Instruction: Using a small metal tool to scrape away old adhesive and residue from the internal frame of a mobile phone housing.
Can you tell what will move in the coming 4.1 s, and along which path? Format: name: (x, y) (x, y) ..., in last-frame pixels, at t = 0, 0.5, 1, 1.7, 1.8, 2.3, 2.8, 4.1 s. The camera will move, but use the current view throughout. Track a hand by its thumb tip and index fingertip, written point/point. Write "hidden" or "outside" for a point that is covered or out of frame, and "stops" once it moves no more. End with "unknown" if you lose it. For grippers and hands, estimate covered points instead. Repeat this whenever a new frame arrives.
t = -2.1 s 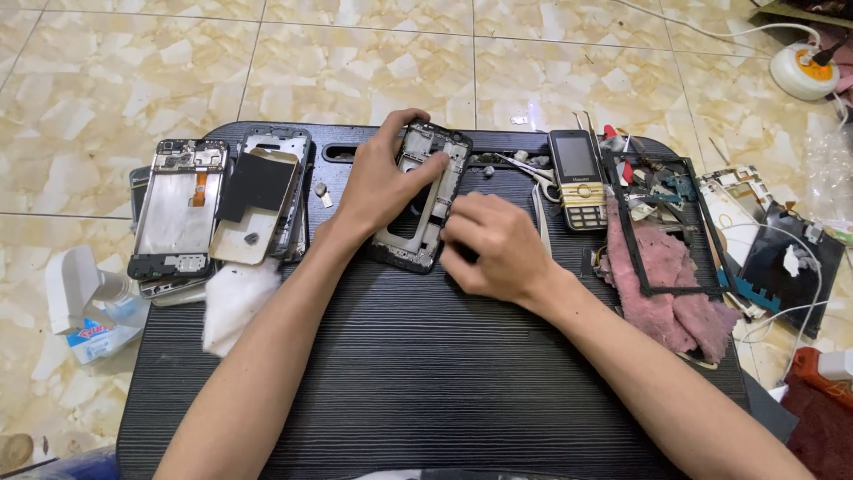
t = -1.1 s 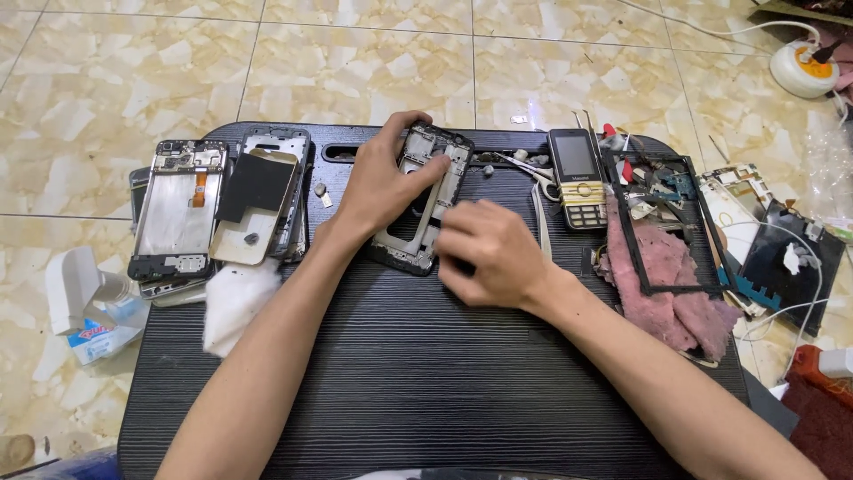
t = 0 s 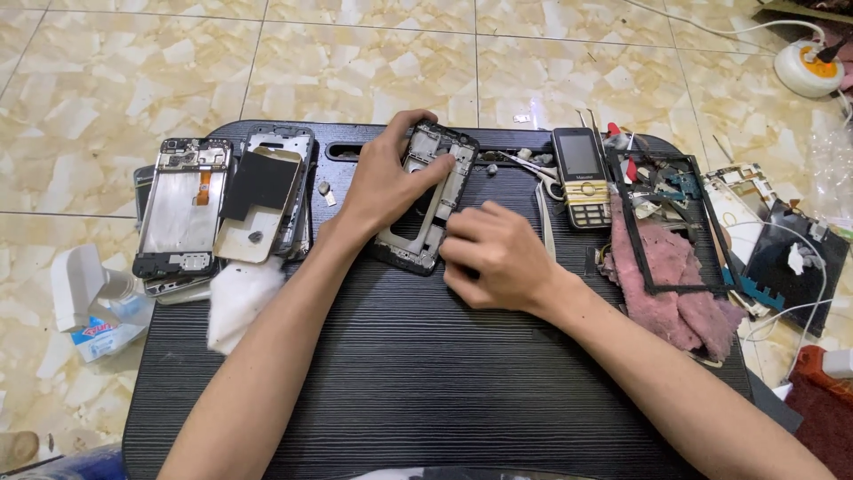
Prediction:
small metal scraping tool: (441, 260) (440, 256) (442, 257) (444, 246) (442, 253) (441, 256) (440, 254) (444, 237)
right hand: (443, 253)/(453, 264) (438, 250)/(451, 259) (440, 252)/(454, 259) (442, 240)/(452, 247) (439, 250)/(447, 255) (439, 253)/(450, 260) (439, 249)/(452, 257) (445, 236)/(458, 245)

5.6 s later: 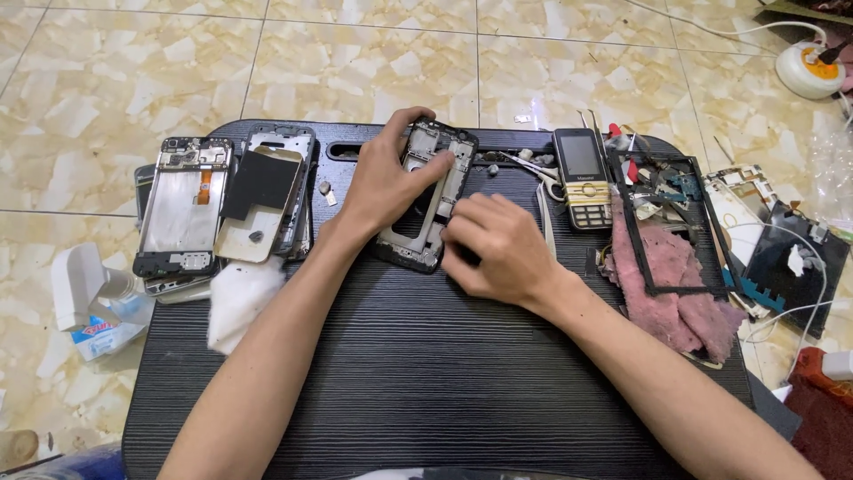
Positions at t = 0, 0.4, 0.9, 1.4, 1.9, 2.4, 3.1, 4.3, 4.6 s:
right hand: (440, 237)/(456, 245) (435, 249)/(455, 255) (442, 238)/(458, 246) (439, 235)/(457, 243) (447, 233)/(444, 222) (440, 235)/(437, 227) (435, 234)/(445, 236) (450, 245)/(440, 248) (448, 253)/(438, 251)

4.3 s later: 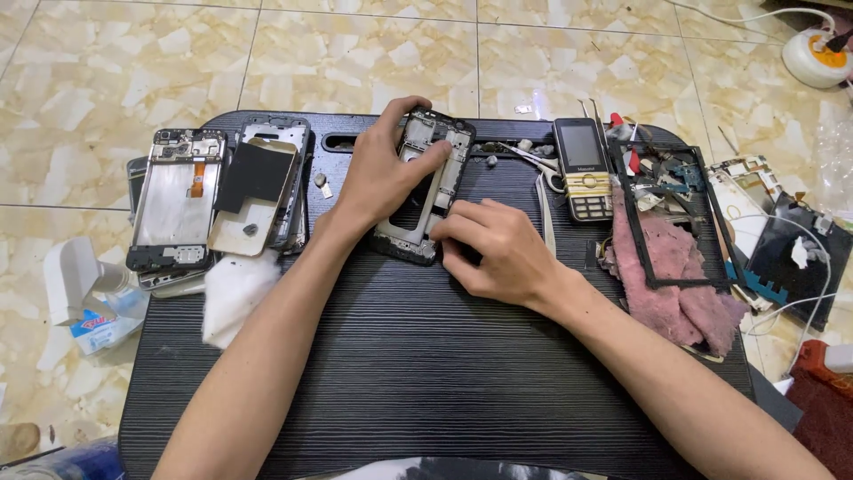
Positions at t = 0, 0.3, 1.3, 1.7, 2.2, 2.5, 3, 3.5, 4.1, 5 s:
right hand: (448, 239)/(438, 243) (446, 247)/(435, 245) (441, 233)/(442, 235) (436, 245)/(441, 249) (437, 240)/(436, 241) (439, 246)/(435, 246) (433, 245)/(437, 245) (432, 239)/(435, 236) (429, 243)/(432, 241) (436, 231)/(436, 230)

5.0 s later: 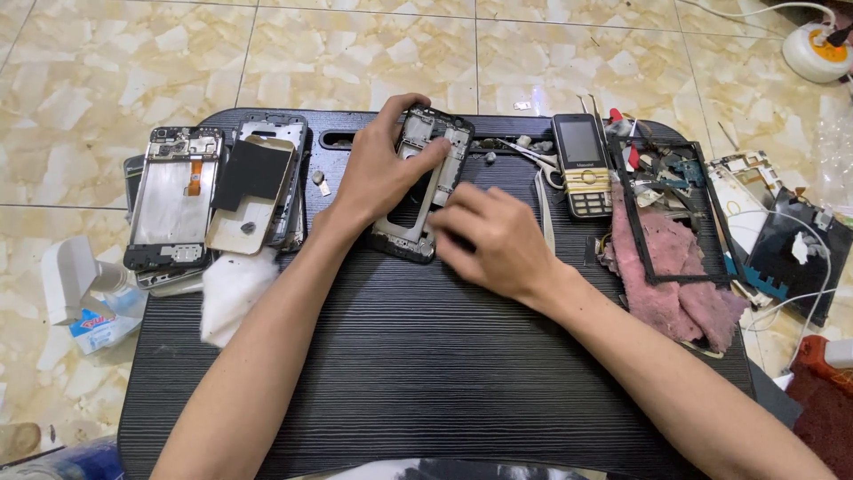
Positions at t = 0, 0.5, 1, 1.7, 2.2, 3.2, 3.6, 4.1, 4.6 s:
small metal scraping tool: (432, 229) (432, 242) (430, 250) (437, 239) (435, 236) (435, 228) (429, 238) stops
right hand: (435, 228)/(435, 226) (433, 241)/(436, 241) (429, 250)/(441, 251) (433, 239)/(448, 242) (436, 234)/(448, 239) (437, 224)/(444, 229) (429, 235)/(436, 237) stops

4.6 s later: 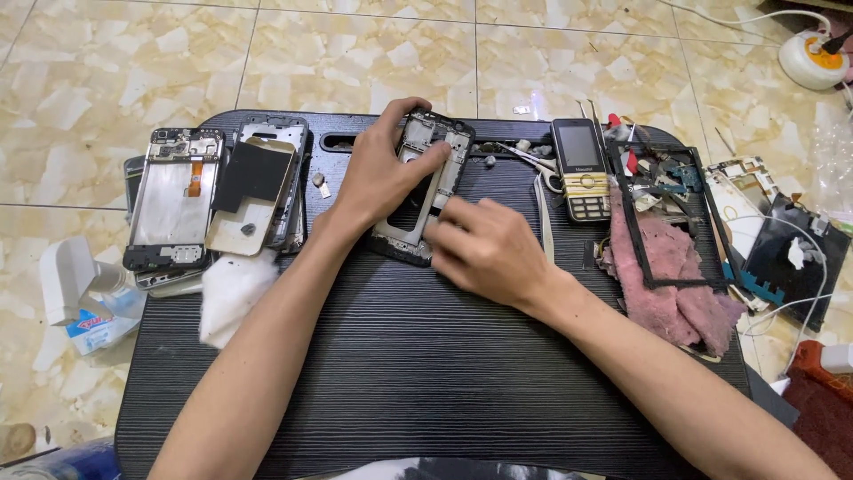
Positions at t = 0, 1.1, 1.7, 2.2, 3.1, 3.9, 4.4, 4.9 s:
right hand: (426, 237)/(434, 238) (427, 230)/(437, 230) (424, 246)/(438, 248) (423, 246)/(437, 249) (428, 227)/(433, 224) (428, 245)/(432, 244) (425, 248)/(441, 252) (433, 246)/(449, 256)

